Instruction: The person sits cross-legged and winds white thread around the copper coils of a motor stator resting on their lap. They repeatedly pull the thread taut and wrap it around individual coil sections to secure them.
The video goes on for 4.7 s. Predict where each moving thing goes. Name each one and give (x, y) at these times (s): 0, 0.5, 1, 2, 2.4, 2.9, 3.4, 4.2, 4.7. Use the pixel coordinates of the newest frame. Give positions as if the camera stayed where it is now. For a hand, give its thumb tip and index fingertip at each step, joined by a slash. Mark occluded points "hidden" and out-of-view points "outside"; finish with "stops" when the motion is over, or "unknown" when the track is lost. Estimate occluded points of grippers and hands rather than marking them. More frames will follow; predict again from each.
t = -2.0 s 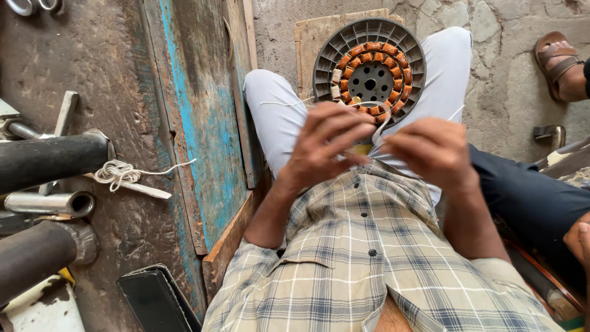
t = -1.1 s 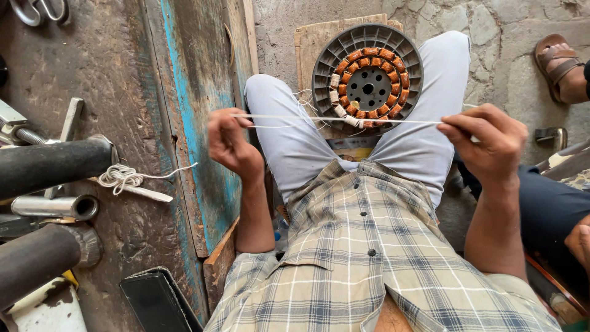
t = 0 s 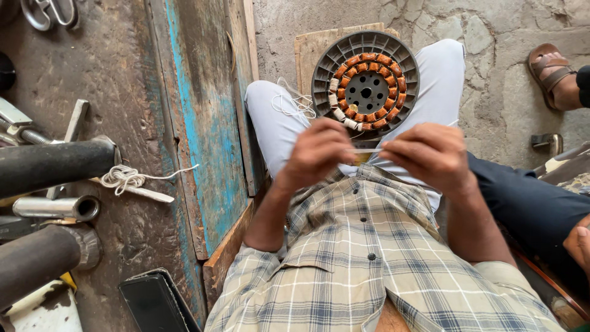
long white binding thread: (366, 150) (365, 161) (346, 123) (366, 150) (361, 152) (378, 147) (346, 160) (289, 101) (291, 101)
left hand: (348, 152)/(346, 150) (363, 163)/(363, 139) (317, 140)/(302, 109) (487, 330)/(495, 287) outside/(538, 328) (370, 190)/(378, 156) (314, 167)/(318, 169) (359, 163)/(361, 142) (350, 153)/(348, 147)
right hand: (386, 154)/(393, 144) (379, 167)/(386, 157) (395, 155)/(402, 149) (359, 177)/(359, 165) (359, 175)/(363, 166) (364, 174)/(369, 165) (392, 156)/(391, 145) (366, 176)/(363, 164) (401, 135)/(402, 127)

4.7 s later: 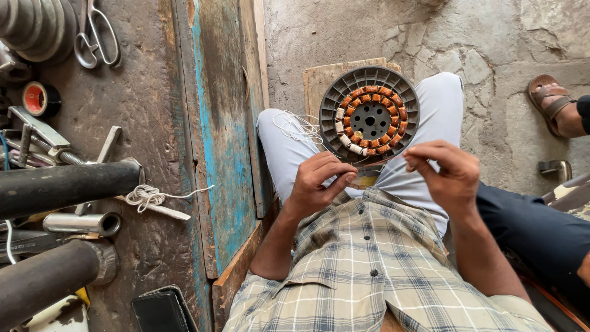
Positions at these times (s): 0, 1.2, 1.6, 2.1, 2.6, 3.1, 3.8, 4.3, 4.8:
left hand: (356, 177)/(354, 171) (358, 178)/(357, 172) (359, 168)/(355, 165) (363, 169)/(357, 165) (366, 171)/(358, 165) (358, 166)/(351, 164) (359, 168)/(353, 165) (357, 165)/(351, 162) (362, 165)/(365, 157)
right hand: (405, 160)/(406, 152) (382, 183)/(395, 177) (396, 161)/(408, 160) (397, 154)/(410, 158) (395, 157)/(410, 162) (394, 158)/(410, 164) (393, 162)/(408, 168) (391, 144)/(399, 142) (372, 136)/(375, 128)

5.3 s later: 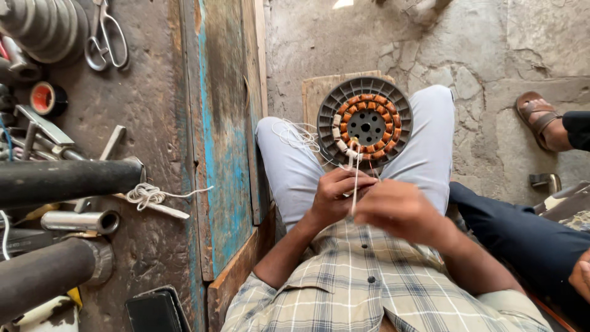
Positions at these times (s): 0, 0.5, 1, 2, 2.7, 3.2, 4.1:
long white binding thread: (356, 180) (342, 174) (354, 165) (414, 150) (354, 165) (405, 156) (407, 157)
left hand: (373, 192)/(376, 181) (360, 195)/(367, 186) (353, 182)/(362, 180) (349, 177)/(356, 180) (355, 179)/(361, 182) (346, 174)/(352, 179) (344, 173)/(351, 177)
right hand: (360, 220)/(359, 210) (400, 206)/(391, 189) (407, 156)/(416, 135) (493, 121)/(514, 107) (403, 175)/(406, 163) (430, 151)/(439, 133) (527, 125)/(528, 123)

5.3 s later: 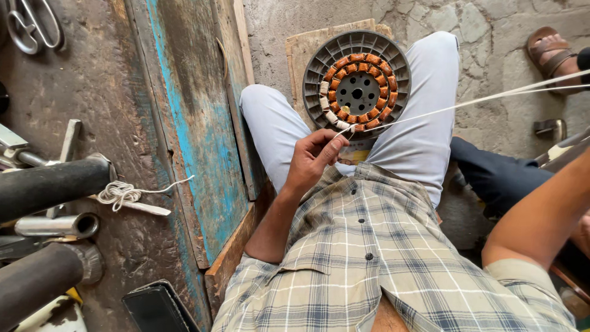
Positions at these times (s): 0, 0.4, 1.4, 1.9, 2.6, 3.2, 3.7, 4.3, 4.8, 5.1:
long white binding thread: (433, 113) (345, 132) (354, 110) (356, 99) (364, 97) (444, 119) (370, 153) (373, 164) (363, 158) (359, 160)
left hand: (340, 143)/(347, 146) (341, 145)/(349, 146) (340, 99)/(338, 83) (345, 130)/(341, 114) (364, 139)/(357, 126) (365, 137)/(359, 125) (362, 137)/(358, 126) (359, 136)/(356, 129) (357, 140)/(353, 124) (355, 140)/(352, 122)
right hand: (533, 87)/(535, 82) (412, 134)/(412, 136) (356, 142)/(358, 135) (365, 114)/(366, 109) (393, 109)/(413, 78) (491, 128)/(518, 94) (369, 178)/(370, 165) (375, 184)/(374, 182) (372, 179)/(372, 187) (378, 170)/(378, 191)

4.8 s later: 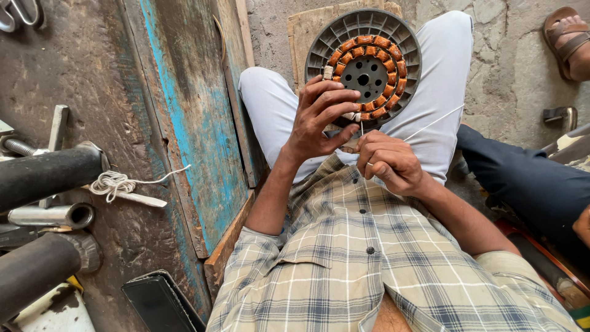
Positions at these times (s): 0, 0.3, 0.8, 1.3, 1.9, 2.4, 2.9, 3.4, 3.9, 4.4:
long white binding thread: (367, 148) (362, 148) (364, 148) (407, 147) (356, 152) (357, 147) (338, 85) (328, 92) (328, 93) (321, 99)
left hand: (360, 128)/(357, 111) (359, 128)/(356, 109) (377, 189)/(371, 180) (336, 148)/(336, 156) (324, 149)/(336, 148) (358, 178)/(359, 143) (324, 123)/(301, 91) (266, 96)/(256, 84) (235, 95)/(229, 89) (251, 95)/(259, 98)
right hand: (376, 169)/(375, 177) (382, 160)/(381, 180) (383, 192)/(396, 183) (483, 151)/(470, 142) (383, 147)/(385, 141) (371, 165)/(366, 155) (394, 115)/(392, 110) (403, 104)/(407, 98) (413, 100)/(419, 93) (402, 107)/(407, 98)

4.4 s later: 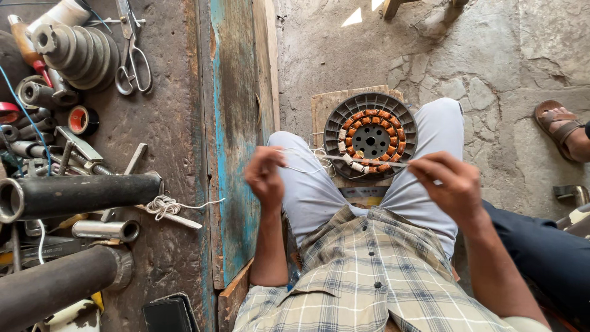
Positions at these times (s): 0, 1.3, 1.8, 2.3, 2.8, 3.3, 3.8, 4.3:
long white binding thread: (336, 159) (341, 157) (337, 159) (344, 157) (342, 161) (308, 160) (355, 206) (358, 213)
left hand: (277, 151)/(283, 155) (303, 158)/(286, 138) (255, 161)/(264, 161) (367, 201)/(364, 180) (241, 168)/(255, 171) (326, 206)/(335, 197) (356, 197)/(362, 188) (347, 183)/(352, 175)
right hand: (408, 169)/(412, 162) (393, 178)/(396, 172) (419, 164)/(423, 158) (383, 193)/(384, 185) (440, 163)/(446, 156) (441, 159)/(445, 151) (391, 208)/(378, 196) (414, 187)/(413, 178)

